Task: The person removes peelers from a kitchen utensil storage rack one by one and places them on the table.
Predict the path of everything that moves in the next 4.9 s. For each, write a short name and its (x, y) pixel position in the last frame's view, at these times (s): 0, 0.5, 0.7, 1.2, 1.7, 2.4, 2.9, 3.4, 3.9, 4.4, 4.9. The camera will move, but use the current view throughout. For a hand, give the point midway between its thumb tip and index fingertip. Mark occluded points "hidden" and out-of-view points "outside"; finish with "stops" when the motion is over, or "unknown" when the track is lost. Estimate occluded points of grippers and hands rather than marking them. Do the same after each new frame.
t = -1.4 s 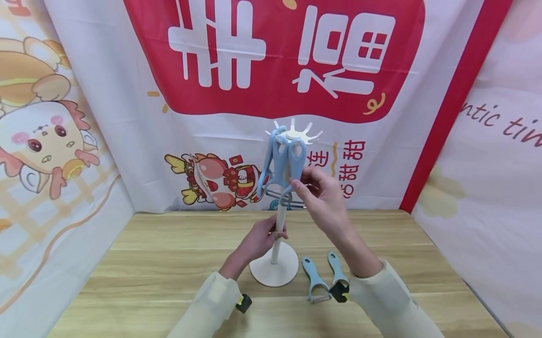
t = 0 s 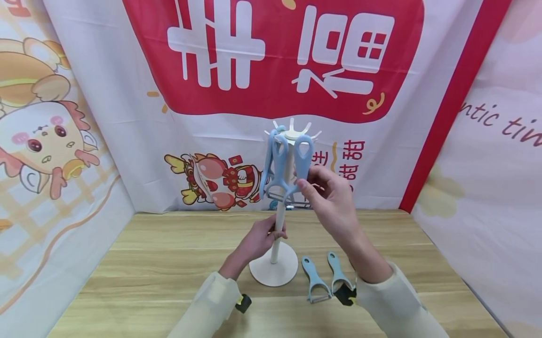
light blue peeler: (302, 173) (310, 183) (315, 190) (325, 201) (336, 210) (348, 226) (358, 233) (367, 240) (377, 246) (385, 250) (385, 259)
right hand: (294, 178) (302, 187) (307, 194) (316, 205) (326, 213) (341, 228) (349, 235) (360, 240) (370, 245) (379, 250) (379, 258)

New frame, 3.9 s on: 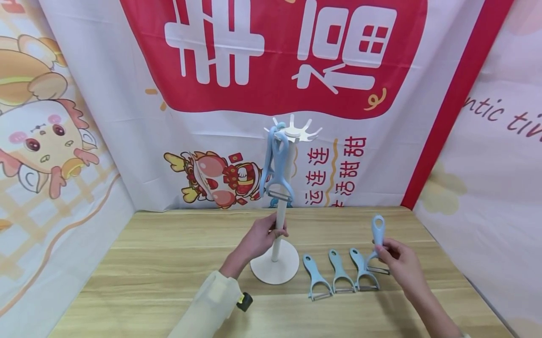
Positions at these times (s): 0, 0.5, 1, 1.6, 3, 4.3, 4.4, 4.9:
light blue peeler: (379, 244) (387, 248) (387, 256) (381, 262) (380, 268) (383, 271) stops
left hand: (283, 229) (282, 229) (282, 229) (283, 229) (282, 229) (259, 247) (259, 248) (263, 243)
right hand: (371, 243) (381, 248) (380, 256) (378, 259) (368, 245) (274, 230) (271, 232) (266, 236)

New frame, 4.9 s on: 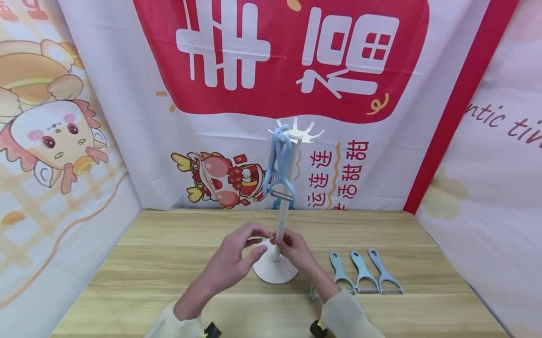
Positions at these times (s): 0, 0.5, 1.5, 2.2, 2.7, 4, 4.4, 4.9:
light blue peeler: (283, 170) (283, 170) (286, 169) (281, 170) (279, 170) (254, 196) (241, 212) (232, 235)
left hand: (266, 241) (269, 187) (284, 165) (281, 165) (276, 168) (253, 193) (240, 208) (231, 230)

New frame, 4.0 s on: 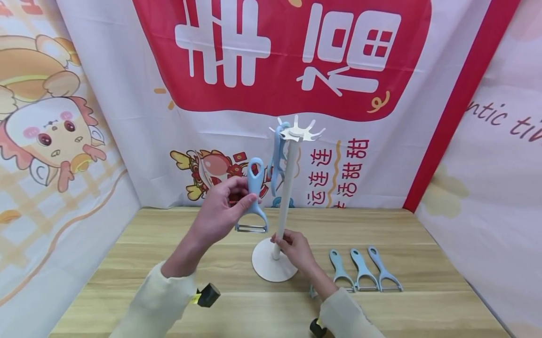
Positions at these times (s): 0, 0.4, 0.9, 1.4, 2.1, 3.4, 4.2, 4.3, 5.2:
light blue peeler: (254, 194) (241, 210) (232, 234) (229, 245) (228, 255) (226, 269) (223, 273) stops
left hand: (253, 192) (240, 207) (231, 229) (228, 239) (227, 250) (224, 264) (220, 264) (219, 264) (233, 244)

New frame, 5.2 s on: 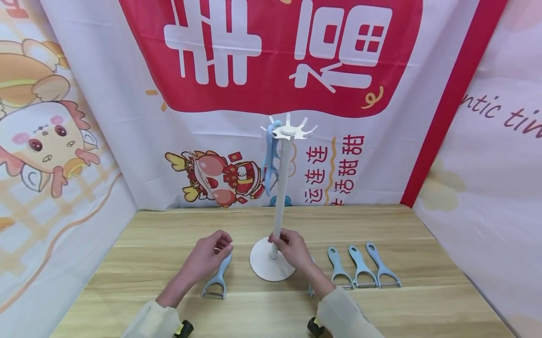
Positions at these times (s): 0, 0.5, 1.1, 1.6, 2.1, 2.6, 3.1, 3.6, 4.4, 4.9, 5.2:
light blue peeler: (269, 160) (269, 160) (269, 160) (269, 160) (269, 160) (269, 160) (269, 160) (270, 159) (262, 156) (255, 165) (253, 169)
left hand: (229, 244) (233, 235) (236, 222) (242, 209) (245, 198) (252, 177) (263, 160) (270, 158) (263, 154) (256, 163) (253, 168)

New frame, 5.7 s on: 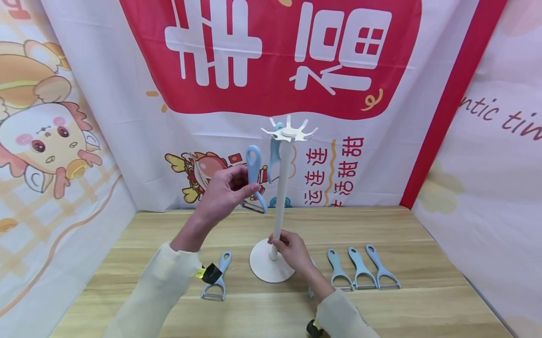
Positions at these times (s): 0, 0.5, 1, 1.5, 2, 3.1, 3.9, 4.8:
light blue peeler: (253, 179) (250, 185) (240, 194) (229, 201) (220, 213) (197, 248) (195, 264) (196, 270)
left hand: (255, 181) (252, 186) (241, 195) (231, 202) (221, 214) (199, 249) (197, 266) (196, 269)

